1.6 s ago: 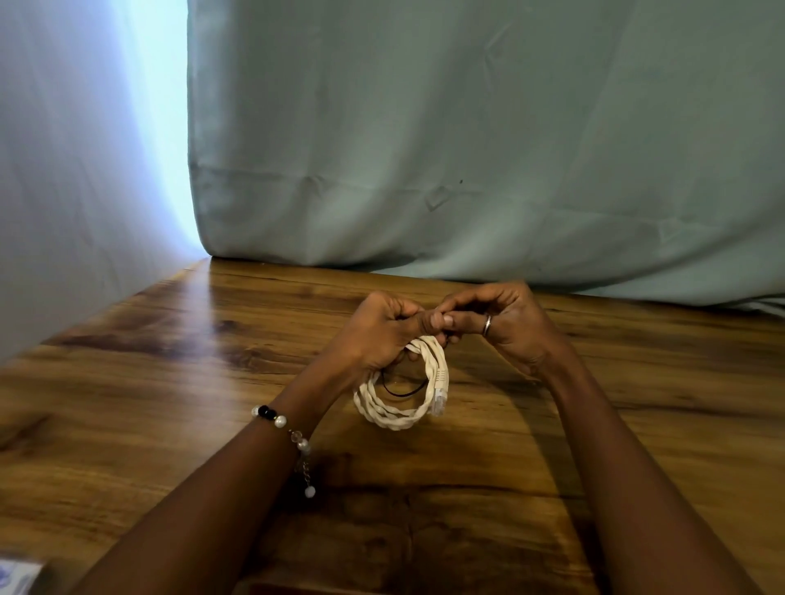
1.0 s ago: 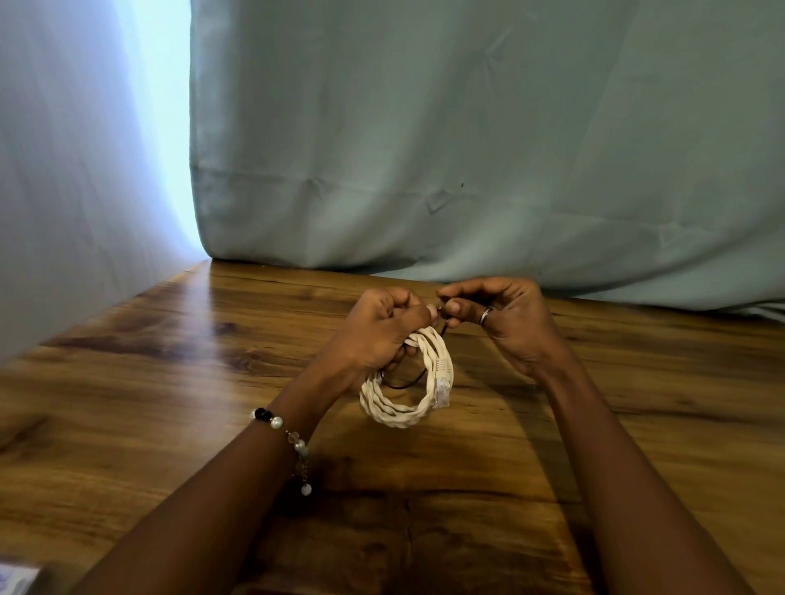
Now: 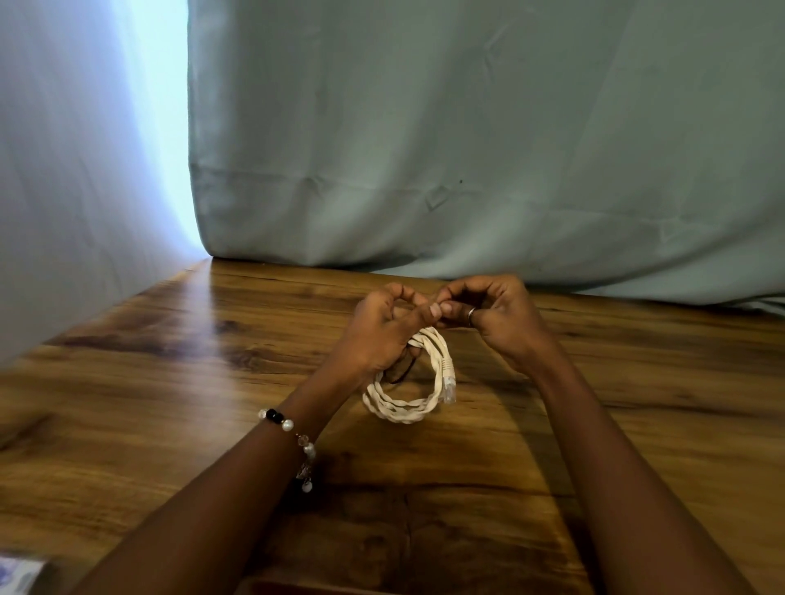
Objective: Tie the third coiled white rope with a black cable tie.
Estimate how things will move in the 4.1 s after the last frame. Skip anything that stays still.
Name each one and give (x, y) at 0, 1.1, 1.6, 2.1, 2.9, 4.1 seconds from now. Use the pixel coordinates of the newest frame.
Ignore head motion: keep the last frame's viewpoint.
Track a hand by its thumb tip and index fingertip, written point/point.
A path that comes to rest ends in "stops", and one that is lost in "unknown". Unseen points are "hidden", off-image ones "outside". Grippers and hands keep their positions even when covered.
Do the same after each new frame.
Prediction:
coiled twisted white rope: (410, 375) (432, 401) (410, 373) (436, 383) (411, 345) (439, 357)
black cable tie: (404, 372) (499, 321) (440, 302) (480, 273) (435, 242) (421, 364)
left hand: (439, 307)/(428, 308) (469, 342)/(461, 358) (421, 309)/(426, 327) (453, 323)/(455, 333) (398, 292)/(409, 293) (441, 318)/(448, 305)
right hand: (439, 311)/(434, 302) (558, 280)/(574, 256) (429, 287)/(419, 298) (460, 283)/(454, 292) (418, 282)/(406, 282) (444, 351)/(431, 342)

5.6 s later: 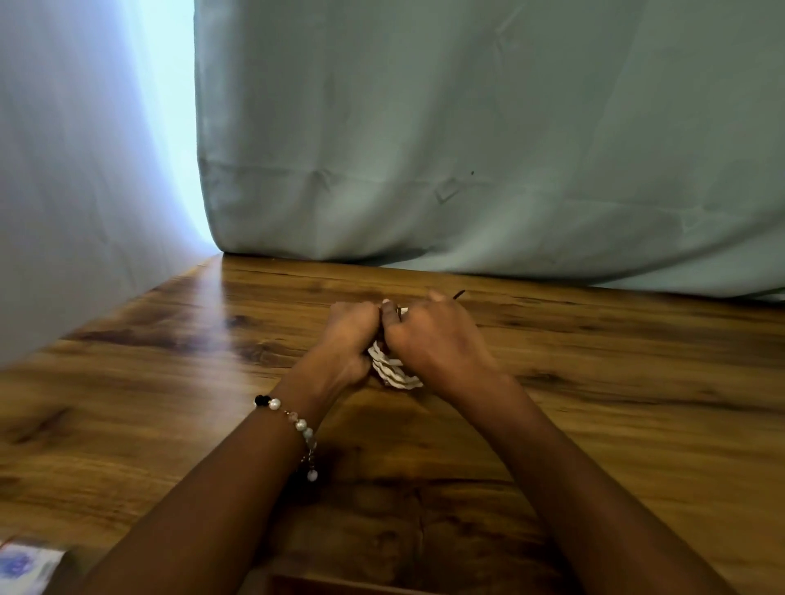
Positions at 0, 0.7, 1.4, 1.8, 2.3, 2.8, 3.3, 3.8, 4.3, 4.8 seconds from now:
coiled twisted white rope: (392, 358) (411, 336) (427, 348) (428, 353) (421, 354) (414, 345) (410, 340) (401, 332) (424, 336) (427, 334)
black cable tie: (456, 297) (400, 324) (437, 301) (440, 307) (447, 305) (420, 295) (409, 295) (406, 289) (429, 297) (434, 290)
left hand: (387, 321)/(399, 320) (418, 306)/(420, 296) (440, 316)/(443, 301) (444, 315)/(446, 307) (434, 306)/(441, 311) (419, 298)/(427, 300) (406, 289)/(414, 287) (407, 296)/(409, 287) (427, 300)/(440, 285) (435, 298)/(443, 280)
right hand: (392, 317)/(373, 280) (448, 309)/(434, 299) (442, 337)/(427, 323) (462, 317)/(454, 311) (458, 295)/(454, 286) (424, 304)/(425, 288) (417, 307)/(413, 287) (415, 330)/(406, 314) (448, 324)/(427, 311) (445, 292)/(464, 265)

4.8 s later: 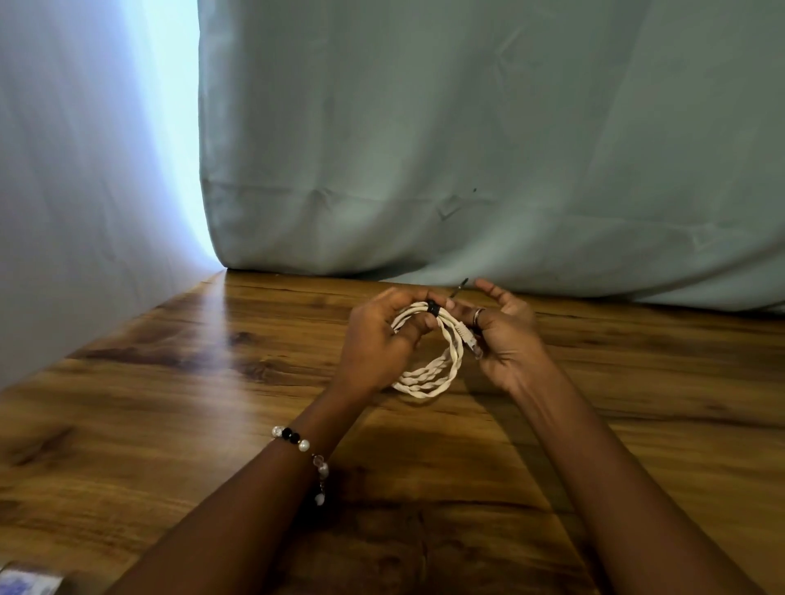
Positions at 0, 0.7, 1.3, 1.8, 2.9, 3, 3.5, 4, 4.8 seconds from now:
coiled twisted white rope: (429, 351) (426, 356) (427, 361) (424, 353) (425, 362) stops
black cable tie: (435, 307) (430, 312) (434, 317) (426, 309) (435, 322) stops
left hand: (436, 315)/(444, 297) (432, 324)/(431, 308) (436, 329)/(434, 310) (427, 320)/(425, 306) (434, 331)/(431, 311) (437, 334)/(435, 313) (442, 340)/(441, 320) stops
right hand: (447, 309)/(465, 281) (445, 315)/(442, 302) (448, 315)/(446, 308) (455, 314)/(444, 303) (449, 328)/(438, 286) (453, 328)/(450, 281) (463, 333)/(452, 288) (459, 333)/(450, 288) (456, 329)/(451, 304)

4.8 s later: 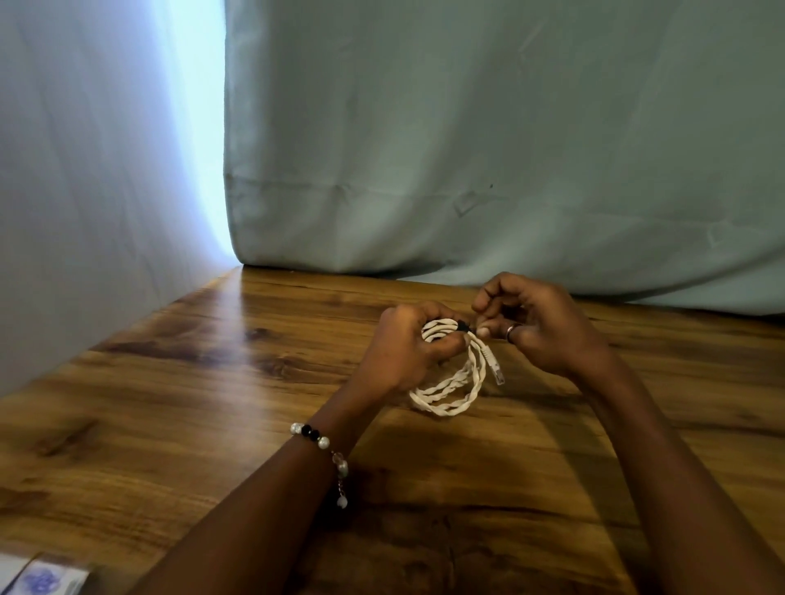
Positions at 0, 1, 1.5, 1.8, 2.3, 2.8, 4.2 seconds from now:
left hand: (465, 338)/(463, 321) (476, 345)/(478, 328) (472, 341)/(473, 326) (466, 337)/(468, 323) (463, 333)/(466, 323) (464, 331)/(462, 318) (471, 327)/(461, 313)
right hand: (480, 330)/(476, 304) (488, 339)/(478, 296) (487, 333)/(482, 285) (483, 331)/(475, 291) (475, 322)/(481, 300) (476, 327)/(473, 317) (481, 321)/(473, 306)

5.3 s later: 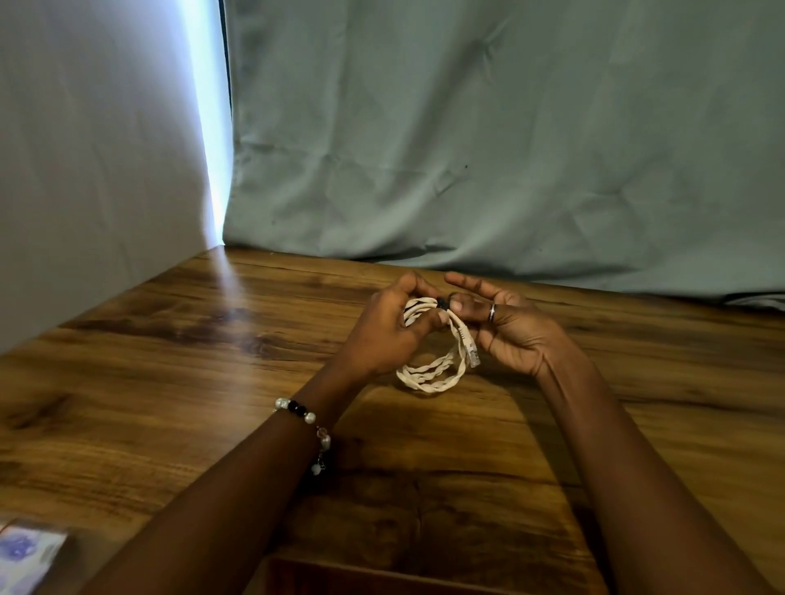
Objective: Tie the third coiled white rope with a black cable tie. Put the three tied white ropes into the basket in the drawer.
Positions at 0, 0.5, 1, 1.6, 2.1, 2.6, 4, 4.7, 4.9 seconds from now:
coiled twisted white rope: (435, 346) (428, 334) (500, 366) outside outside outside hidden hidden hidden
black cable tie: (443, 303) (470, 310) (499, 317) (774, 438) outside outside hidden hidden hidden
left hand: (446, 314)/(442, 299) (421, 281)/(418, 284) (490, 312)/(470, 315) (752, 435)/(707, 419) (767, 447)/(742, 432) (760, 413)/(744, 425) unknown
right hand: (454, 311)/(439, 281) (427, 309)/(426, 305) (518, 317)/(505, 323) outside outside outside unknown

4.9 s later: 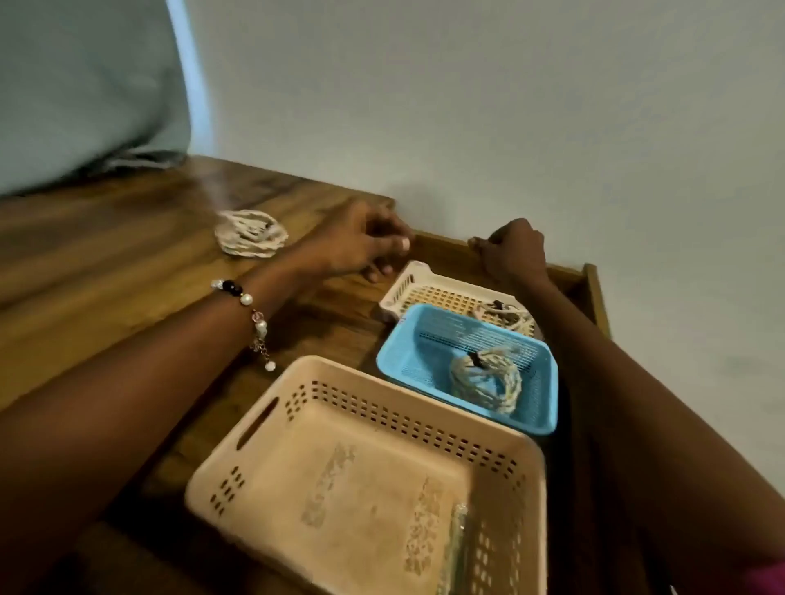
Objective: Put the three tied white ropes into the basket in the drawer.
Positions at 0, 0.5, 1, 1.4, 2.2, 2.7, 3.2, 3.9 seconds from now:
coiled twisted white rope: (250, 233) (250, 233) (266, 231) (366, 414) (419, 535) (419, 535) (419, 535) hidden
wooden drawer: (392, 399) (392, 399) (392, 399) (392, 399) (396, 429) (369, 415) (337, 377) (281, 350)
left hand: (404, 244)/(414, 240) (188, 219)/(198, 232) (199, 228)/(210, 239) (274, 268)/(289, 273) (387, 401)/(394, 395) (352, 390)/(359, 372) (228, 365)/(183, 314) (158, 454)/(128, 325)
right hand: (473, 238)/(483, 252) (264, 204)/(291, 229) (295, 236)/(292, 236) (405, 378)/(395, 376) (561, 437)/(597, 429) (537, 391)/(565, 383) (393, 339)/(403, 342) (188, 302)/(247, 306)

